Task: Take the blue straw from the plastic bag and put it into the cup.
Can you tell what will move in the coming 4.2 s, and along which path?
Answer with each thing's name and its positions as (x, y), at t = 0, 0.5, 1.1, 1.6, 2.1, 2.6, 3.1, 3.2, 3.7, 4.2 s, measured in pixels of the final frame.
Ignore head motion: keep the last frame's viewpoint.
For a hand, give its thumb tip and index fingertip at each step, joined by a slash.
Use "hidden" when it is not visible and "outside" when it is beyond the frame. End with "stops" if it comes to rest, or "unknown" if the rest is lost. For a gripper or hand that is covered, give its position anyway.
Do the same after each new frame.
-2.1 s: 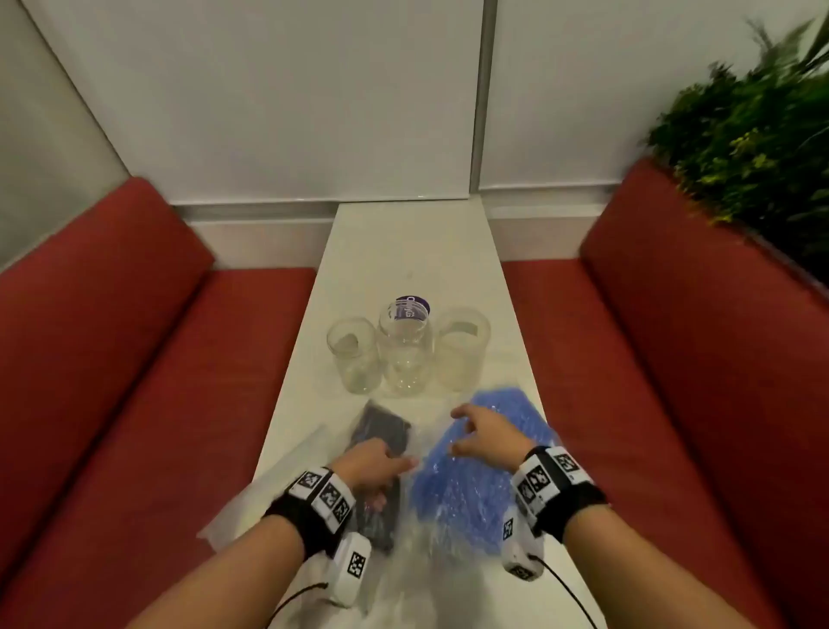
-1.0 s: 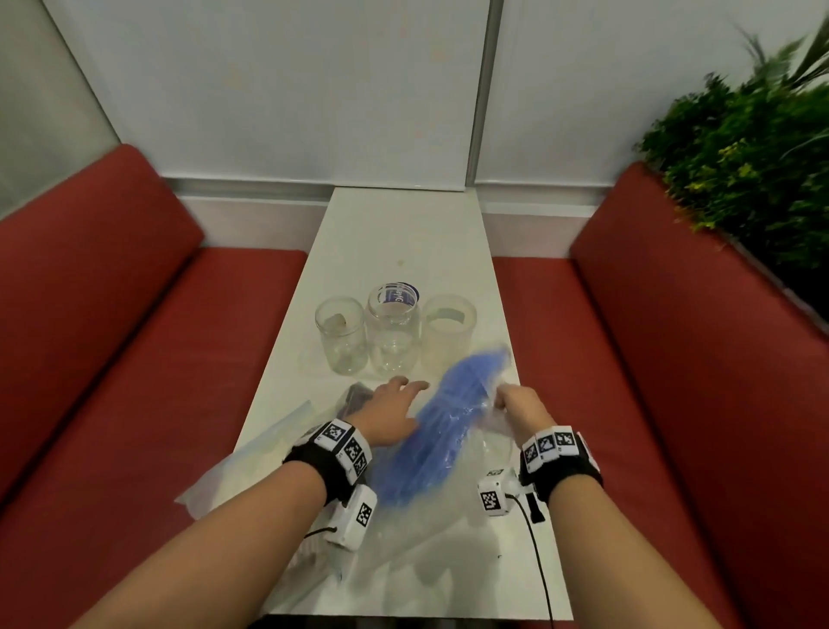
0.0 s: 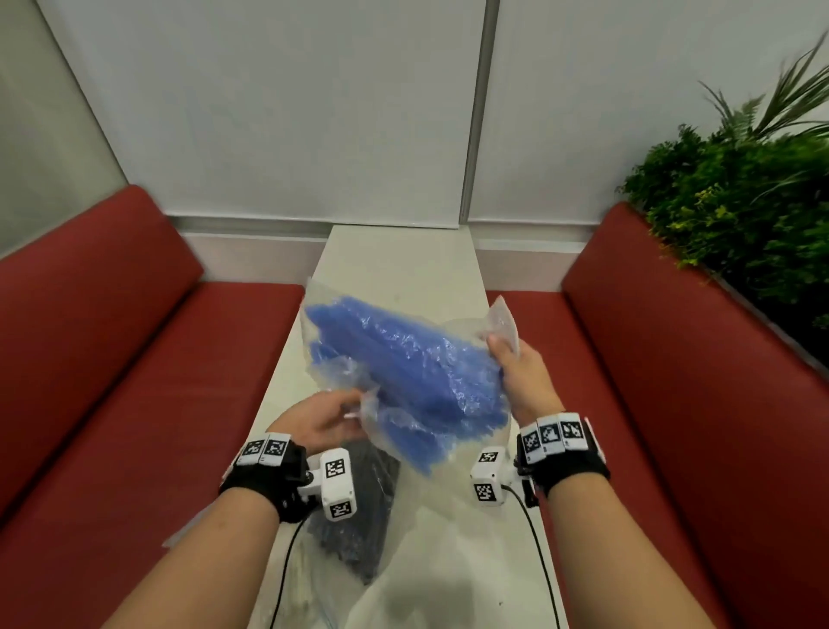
clear plastic bag of blue straws: (408, 376) (426, 430) (389, 384) (382, 380) (420, 381) (420, 361) (450, 400) (459, 390) (447, 407) (435, 413)
left hand: (376, 394)/(383, 399) (415, 265)/(416, 247) (307, 261)/(317, 258) (440, 258)/(440, 262) (313, 274)/(316, 285) (424, 284)/(422, 293) (438, 254)/(437, 274) (413, 256)/(418, 269) (449, 334)/(442, 345) (451, 354)/(442, 332)
right hand: (490, 335)/(478, 336) (412, 287)/(430, 297) (499, 301)/(498, 291) (443, 272)/(435, 272) (547, 279)/(537, 278) (491, 228)/(501, 238) (484, 270)/(487, 245) (502, 281)/(495, 260) (465, 280)/(452, 321) (475, 369)/(464, 355)

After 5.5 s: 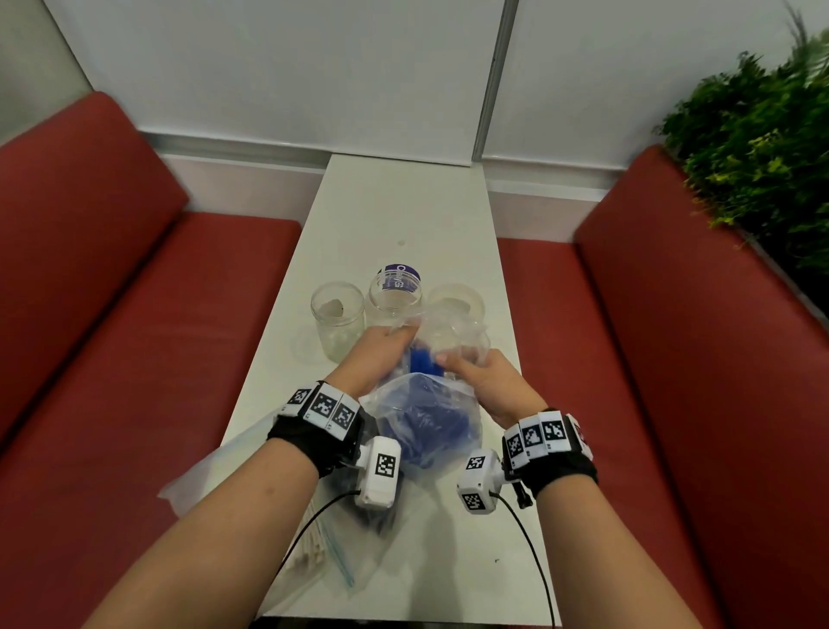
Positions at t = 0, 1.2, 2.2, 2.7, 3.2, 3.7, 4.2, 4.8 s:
clear plastic bag of blue straws: (425, 405) (429, 393) (441, 386) (437, 385) (428, 406) (424, 392) (434, 388) (439, 390)
left hand: (417, 311)/(428, 343) (391, 392)/(391, 345) (408, 407)/(408, 346) (418, 331)/(415, 342) (384, 359)/(393, 376) (406, 357)/(413, 393) (412, 414)/(432, 379) (417, 421)/(418, 364)
right hand: (437, 354)/(430, 360) (446, 382)/(446, 363) (455, 387)/(440, 378) (459, 347)/(460, 384) (458, 366)/(456, 395) (430, 404)/(424, 400) (427, 416)/(416, 382) (438, 434)/(421, 394)

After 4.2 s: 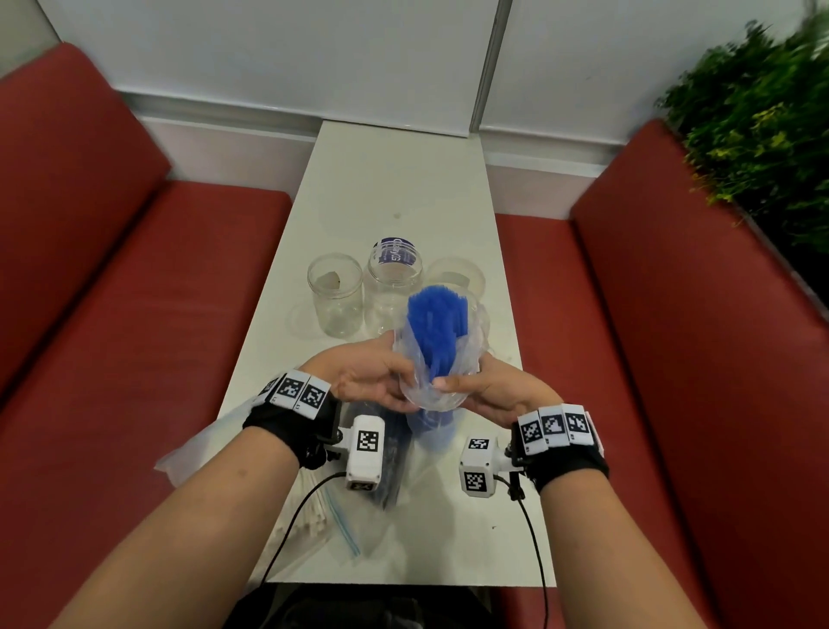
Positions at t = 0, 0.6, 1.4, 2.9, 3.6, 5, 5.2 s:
clear plastic bag of blue straws: (438, 361) (447, 363) (421, 377) (405, 409) (400, 414) (453, 428) (453, 428)
left hand: (417, 386)/(435, 352) (421, 393)/(420, 337) (355, 322)/(384, 331) (348, 344)/(353, 336) (343, 351)/(361, 343) (435, 313)/(440, 325) (444, 312)/(447, 322)
right hand: (432, 388)/(420, 354) (442, 406)/(424, 366) (440, 347)/(433, 363) (376, 384)/(382, 387) (377, 388)/(375, 386) (434, 215)/(438, 217) (438, 211)/(443, 236)

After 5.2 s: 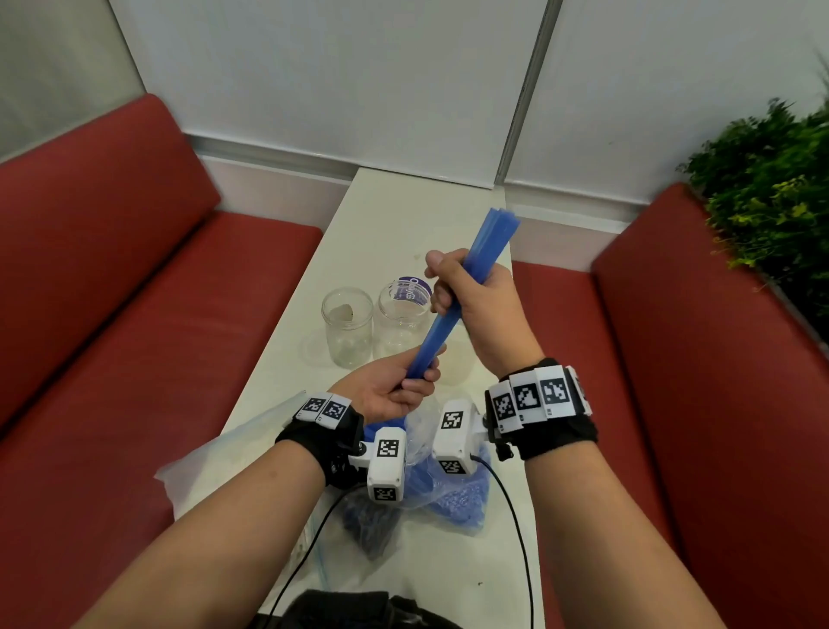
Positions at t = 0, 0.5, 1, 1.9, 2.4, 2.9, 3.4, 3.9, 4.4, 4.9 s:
bunch of blue straws: (461, 294) (479, 293) (472, 313) (463, 329) (457, 339) stops
bunch of blue straws: hidden hidden hidden hidden (401, 357) (429, 293) (458, 261) (455, 282) (439, 294) (459, 267)
left hand: (438, 351)/(442, 361) (413, 347)/(419, 364) (381, 443)/(395, 413) (377, 402)/(385, 389) (391, 291)/(393, 292) (392, 339)/(405, 355) (404, 342)/(437, 358) (423, 348)/(420, 358) (417, 334)/(428, 347) (384, 320)/(397, 333)
right hand: (432, 257)/(435, 279) (465, 273)/(468, 280) (468, 299)/(471, 304) (425, 341)/(418, 333) (376, 362)/(392, 377) (403, 252)/(417, 280) (434, 205)/(444, 231) (417, 247)/(437, 279) (410, 263)/(417, 282) (453, 254)/(451, 257)

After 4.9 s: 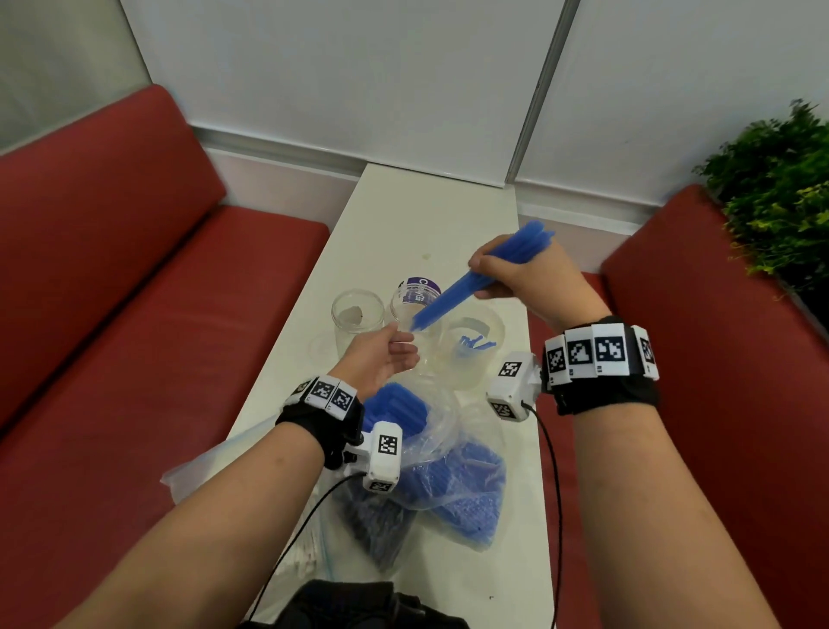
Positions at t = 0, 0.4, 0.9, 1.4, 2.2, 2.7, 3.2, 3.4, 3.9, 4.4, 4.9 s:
bunch of blue straws: (481, 276) (480, 322) hidden hidden hidden hidden hidden hidden hidden hidden hidden
bunch of blue straws: hidden hidden hidden hidden (473, 281) (483, 298) (486, 296) (520, 259) (470, 326) hidden hidden
left hand: (398, 327)/(411, 341) (417, 437)/(421, 425) (405, 413)/(409, 412) (399, 396)/(404, 390) (413, 337)/(442, 364) (447, 347)/(448, 366) (419, 329)/(427, 355) (363, 325)/(366, 336) (403, 429)/(415, 414) (405, 412)/(407, 399) (416, 371)/(413, 358)
right hand: (475, 263)/(473, 265) (474, 307)/(483, 311) (455, 337)/(467, 309) (409, 431)/(409, 402) (459, 262)/(456, 276) (456, 286)/(451, 303) (475, 286)/(474, 291) (512, 252)/(511, 256) (472, 315)/(491, 297) (480, 313)/(470, 293) (400, 400)/(398, 395)

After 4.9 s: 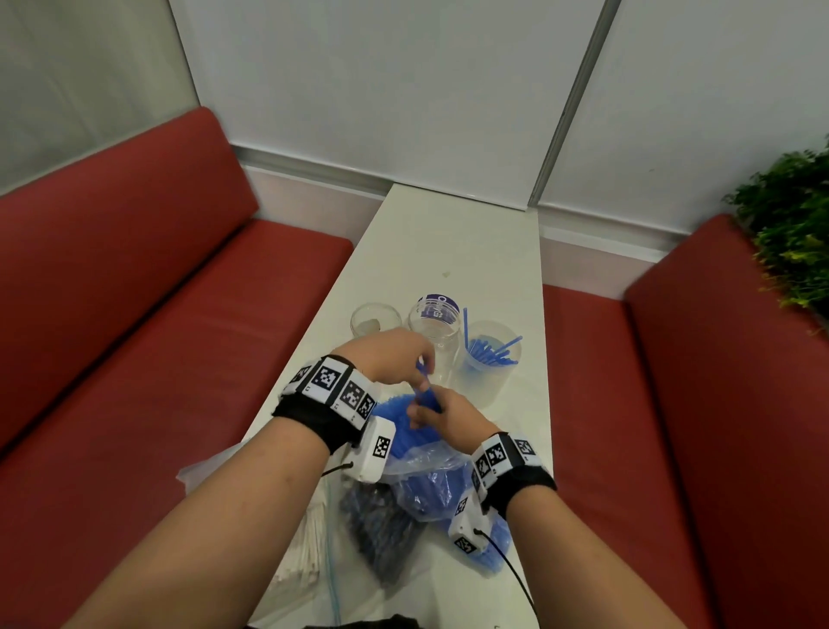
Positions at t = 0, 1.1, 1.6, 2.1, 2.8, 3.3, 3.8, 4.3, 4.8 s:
bunch of blue straws: (426, 394) (492, 309) (518, 298) (519, 297) (490, 307) (500, 333) hidden hidden hidden
left hand: (429, 384)/(427, 371) (453, 372)/(454, 377) (465, 354)/(470, 364) (466, 327)/(470, 344) (427, 335)/(436, 348) (434, 413)/(437, 421) (417, 423)/(421, 424) (409, 399)/(406, 399) (437, 296)/(447, 290)
right hand: (412, 412)/(411, 407) (482, 277)/(482, 274) (496, 245)/(518, 283) (502, 247)/(528, 291) (482, 292)/(483, 300) (491, 318)/(495, 327) (474, 336)/(490, 308) (445, 389)/(429, 366) (443, 322)/(448, 352)

